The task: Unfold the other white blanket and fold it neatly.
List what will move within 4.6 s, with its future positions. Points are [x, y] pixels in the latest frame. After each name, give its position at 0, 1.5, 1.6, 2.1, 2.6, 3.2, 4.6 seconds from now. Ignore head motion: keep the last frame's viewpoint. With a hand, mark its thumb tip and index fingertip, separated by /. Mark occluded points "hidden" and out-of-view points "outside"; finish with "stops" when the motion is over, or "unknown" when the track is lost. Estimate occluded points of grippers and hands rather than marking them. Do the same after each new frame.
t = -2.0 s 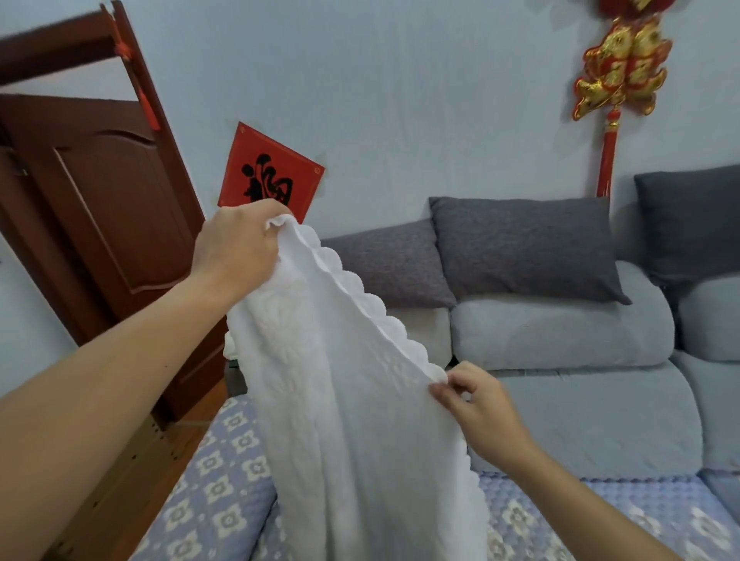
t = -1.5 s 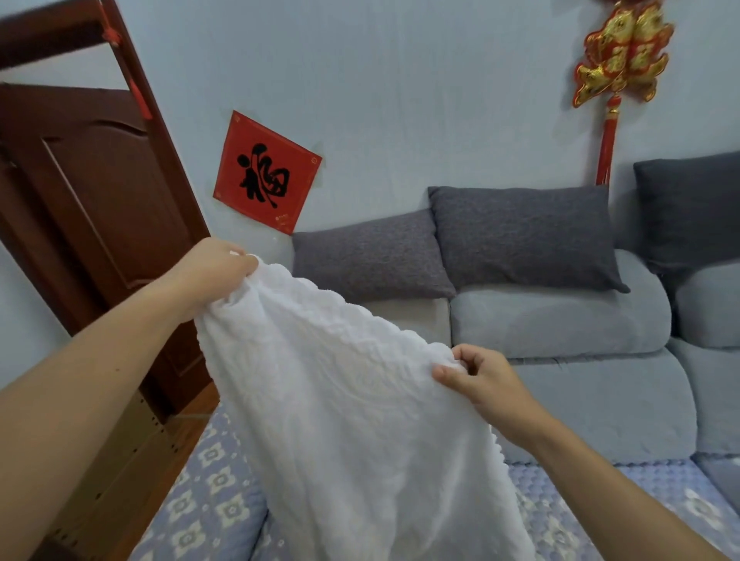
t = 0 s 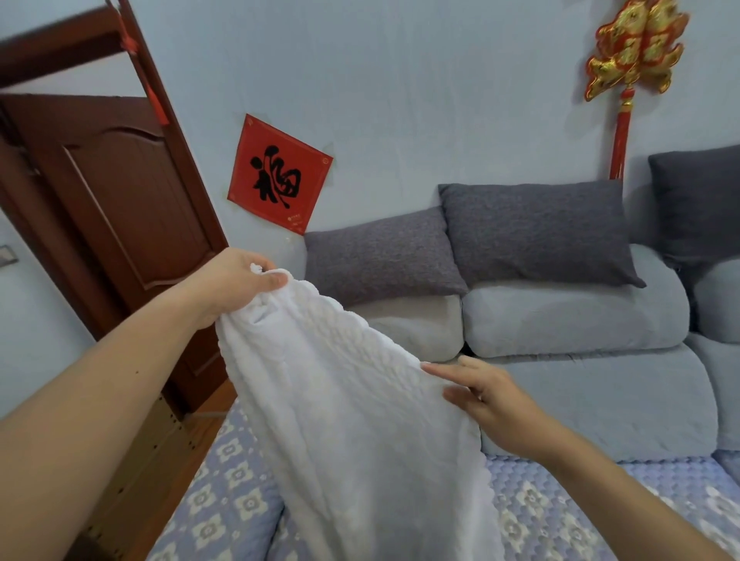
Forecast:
white scalloped-edge blanket: [364, 445] [373, 449] [372, 450] [383, 478] [412, 505] [366, 449] [428, 496]
left hand: [289, 274]/[284, 290] [298, 282]/[299, 285] [298, 284]/[298, 288] [312, 346]/[303, 356] [418, 385]/[399, 391] [281, 272]/[273, 290] [323, 402]/[308, 432]
right hand: [443, 385]/[420, 359] [459, 388]/[443, 386] [459, 390]/[450, 398] [455, 372]/[450, 369] [428, 407]/[413, 372] [486, 464]/[496, 467] [630, 382]/[623, 408]

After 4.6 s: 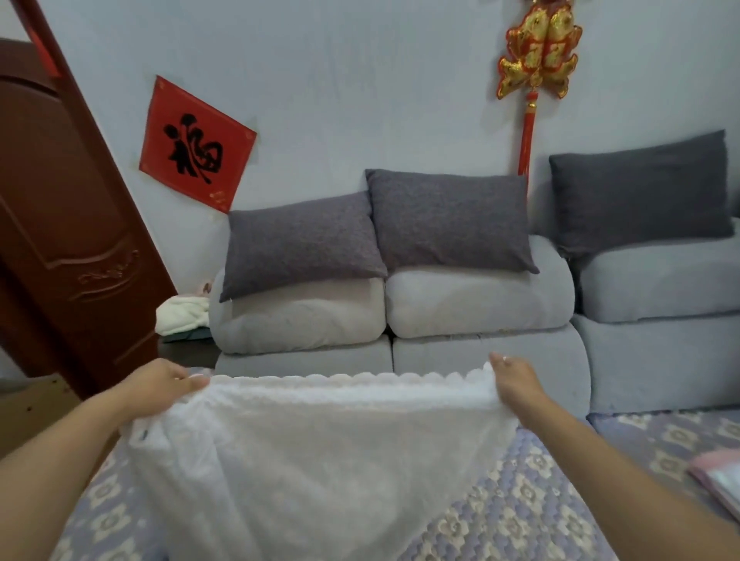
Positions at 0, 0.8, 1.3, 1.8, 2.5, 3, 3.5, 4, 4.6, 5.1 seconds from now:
white scalloped-edge blanket: [318, 463] [329, 326] [345, 433] [360, 526] [449, 347] [501, 525] outside [451, 495] [425, 465] [414, 463]
left hand: [209, 378]/[189, 408] [148, 153]/[122, 174] unknown
right hand: [495, 352]/[490, 374] [511, 205]/[520, 173] unknown

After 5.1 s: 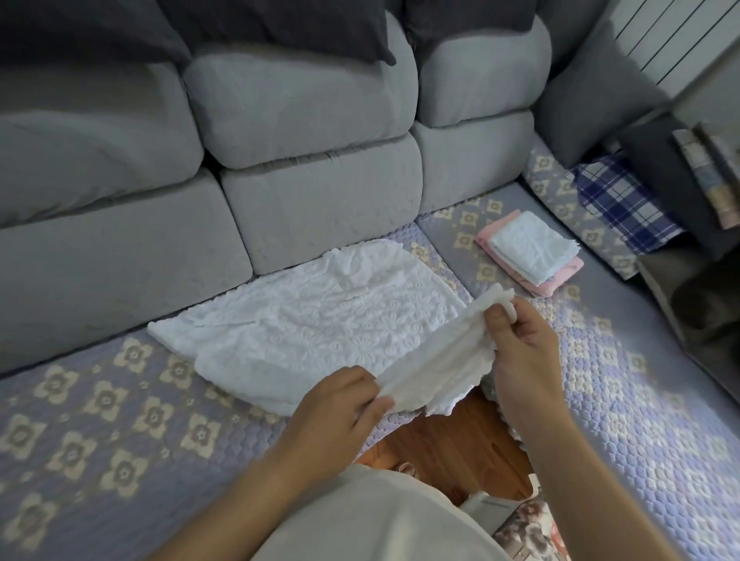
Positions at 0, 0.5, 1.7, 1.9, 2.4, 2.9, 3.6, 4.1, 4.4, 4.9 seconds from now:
white scalloped-edge blanket: [341, 324] [344, 329] [345, 331] [346, 331] [344, 326] [337, 321] [353, 320] [368, 301] [375, 318] [368, 328]
left hand: [388, 395]/[375, 416] [377, 396]/[393, 365] [346, 397]/[354, 397] [341, 393]/[369, 386] [403, 391]/[374, 411] [400, 376]/[396, 377] [358, 383]/[349, 388] [392, 360]/[385, 347] [362, 353]/[381, 338] [333, 342]/[345, 341]
right hand: [493, 298]/[478, 312] [474, 302]/[462, 309] [501, 303]/[489, 295] [495, 325]/[479, 316] [487, 319]/[470, 311] [460, 333]/[439, 327] [525, 276]/[518, 259] [381, 376]/[376, 351] [407, 319]/[400, 326] [410, 328]/[407, 337]

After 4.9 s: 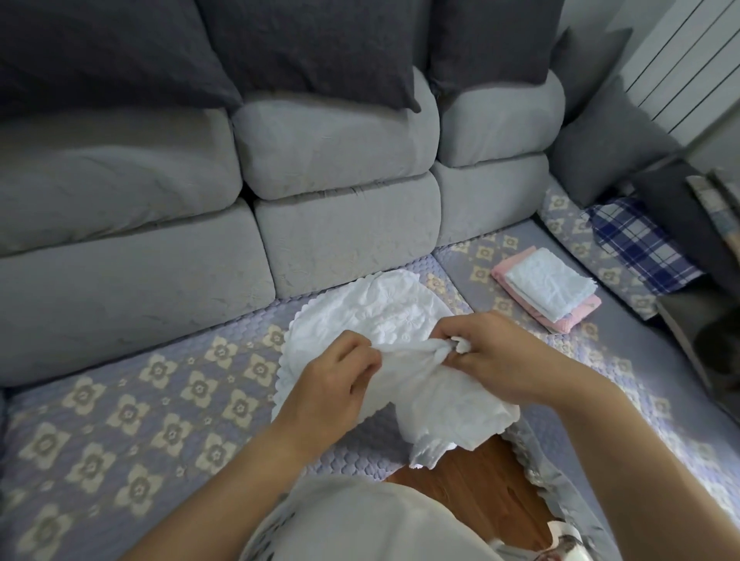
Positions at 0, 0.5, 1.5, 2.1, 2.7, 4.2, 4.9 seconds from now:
white scalloped-edge blanket: [393, 353] [395, 361] [385, 366] [391, 365] [440, 335] [395, 312] [386, 309]
left hand: [364, 364]/[376, 363] [348, 367]/[362, 367] [379, 384]/[373, 399] [371, 369]/[370, 373] [409, 347]/[382, 328] [343, 373]/[347, 367] [371, 402]/[366, 394]
right hand: [438, 354]/[436, 362] [426, 353]/[430, 360] [429, 349]/[419, 348] [441, 356]/[443, 355] [456, 213]/[458, 230] [415, 131]/[411, 148] [433, 99]/[422, 109]

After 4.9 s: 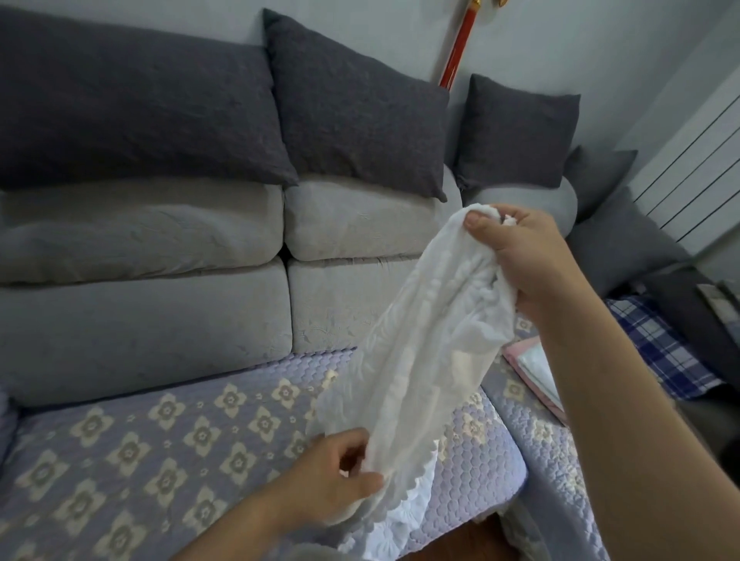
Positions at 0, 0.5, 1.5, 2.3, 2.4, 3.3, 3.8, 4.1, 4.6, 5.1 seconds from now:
white scalloped-edge blanket: [410, 382] [383, 385] [404, 433] [415, 443] [415, 444] [428, 451] [430, 332] [485, 237] [467, 377] [480, 419]
left hand: [385, 473]/[380, 463] [309, 499]/[305, 517] [331, 446]/[352, 410] [361, 461]/[371, 447] [379, 465]/[390, 455] [336, 392]/[327, 361] [269, 205]/[275, 209] outside [341, 369]/[339, 370] [444, 455]/[439, 455]
right hand: [467, 217]/[458, 224] [454, 220]/[449, 225] [430, 340]/[431, 347] [455, 362]/[449, 368] [457, 365]/[453, 370] [505, 399]/[490, 395] [556, 226]/[562, 249] outside [560, 341]/[566, 350] [537, 385]/[519, 403]

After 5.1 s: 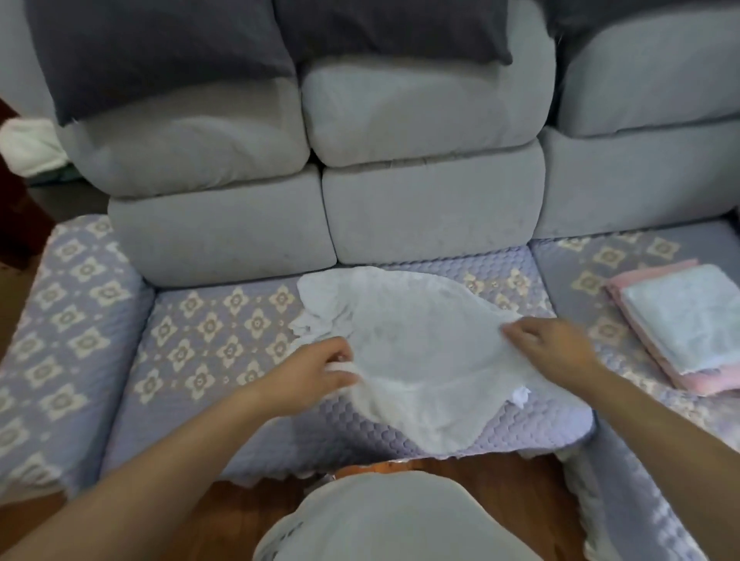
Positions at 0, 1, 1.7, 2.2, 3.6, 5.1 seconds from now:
white scalloped-edge blanket: [416, 347] [322, 335] [288, 362] [276, 357] [267, 362] [334, 365]
left hand: [356, 374]/[345, 373] [293, 355]/[307, 359] [230, 364]/[242, 359] [264, 382]/[268, 390] [243, 396]/[253, 391] [141, 326]/[155, 321]
right hand: [505, 319]/[507, 340] [294, 384]/[315, 398] [286, 378]/[298, 381] [248, 403]/[252, 405] [238, 401]/[266, 418] [473, 378]/[472, 396]

